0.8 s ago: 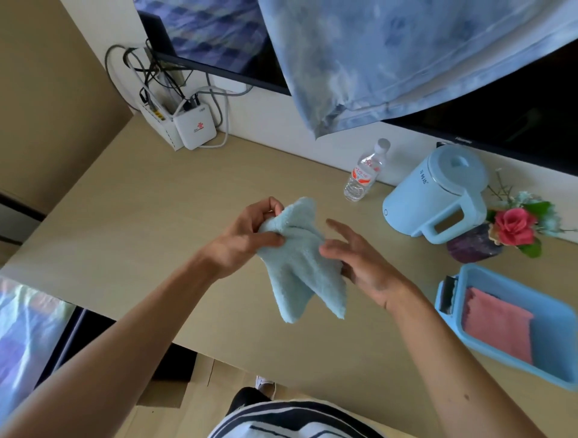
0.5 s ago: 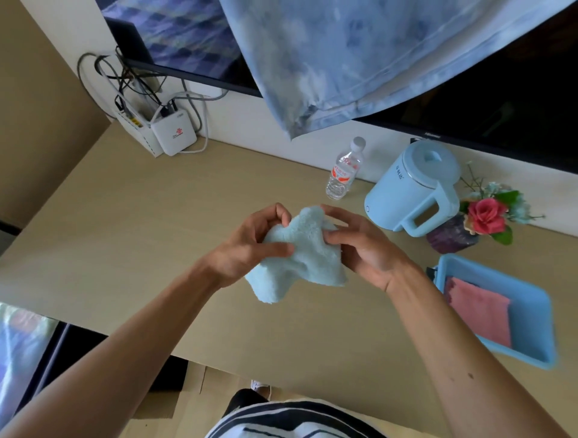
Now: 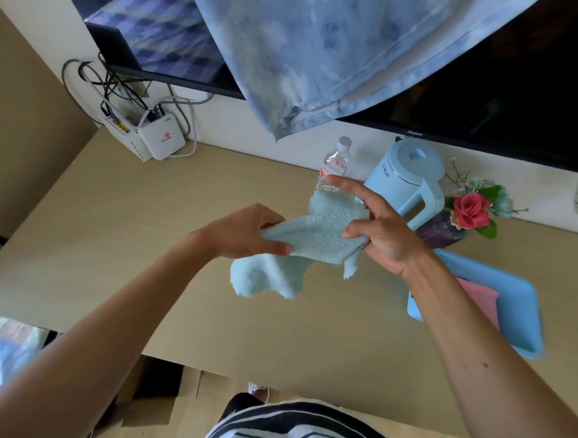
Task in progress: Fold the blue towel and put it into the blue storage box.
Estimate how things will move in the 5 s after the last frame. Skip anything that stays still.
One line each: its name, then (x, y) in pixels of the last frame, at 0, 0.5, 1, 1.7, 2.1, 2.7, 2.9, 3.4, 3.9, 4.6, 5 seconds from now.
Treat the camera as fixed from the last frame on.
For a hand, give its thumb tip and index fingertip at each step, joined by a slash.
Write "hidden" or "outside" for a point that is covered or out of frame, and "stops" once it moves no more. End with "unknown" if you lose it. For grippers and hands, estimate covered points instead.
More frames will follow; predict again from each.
light blue towel: (305, 242) (299, 249) (314, 237) (290, 304) (290, 296) (293, 292) (292, 287) (289, 297) (286, 285) stops
left hand: (290, 252)/(285, 244) (284, 242)/(278, 232) (255, 238)/(260, 229) (249, 303)/(253, 297) (252, 268)/(257, 261) (279, 310)/(279, 283) (263, 284)/(283, 267) (265, 358)/(281, 328) (272, 299)/(259, 311) (272, 278)/(274, 259) (284, 301)/(287, 268)
right hand: (341, 236)/(324, 183) (335, 230)/(332, 222) (356, 253)/(368, 242) (337, 325)/(341, 317) (337, 286)/(339, 284) (327, 315)/(323, 291) (325, 336)/(322, 305) (313, 341)/(315, 342) (299, 306)/(309, 307) (308, 275)/(314, 264) (293, 307)/(299, 298)

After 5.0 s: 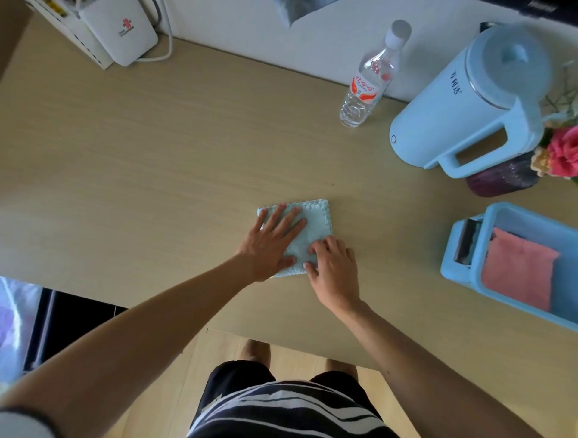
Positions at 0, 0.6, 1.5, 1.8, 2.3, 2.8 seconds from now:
light blue towel: (300, 237) (312, 243) outside (535, 267) (523, 269) (526, 272)
left hand: (295, 256)/(300, 218) (307, 237)/(299, 231) (554, 256)/(570, 227) (517, 280)/(523, 244) (496, 275)/(502, 245) (513, 285)/(517, 246)
right hand: (306, 264)/(313, 254) (336, 287)/(349, 266) outside (549, 290)/(550, 259) (551, 288)/(557, 261) (538, 288)/(546, 261)

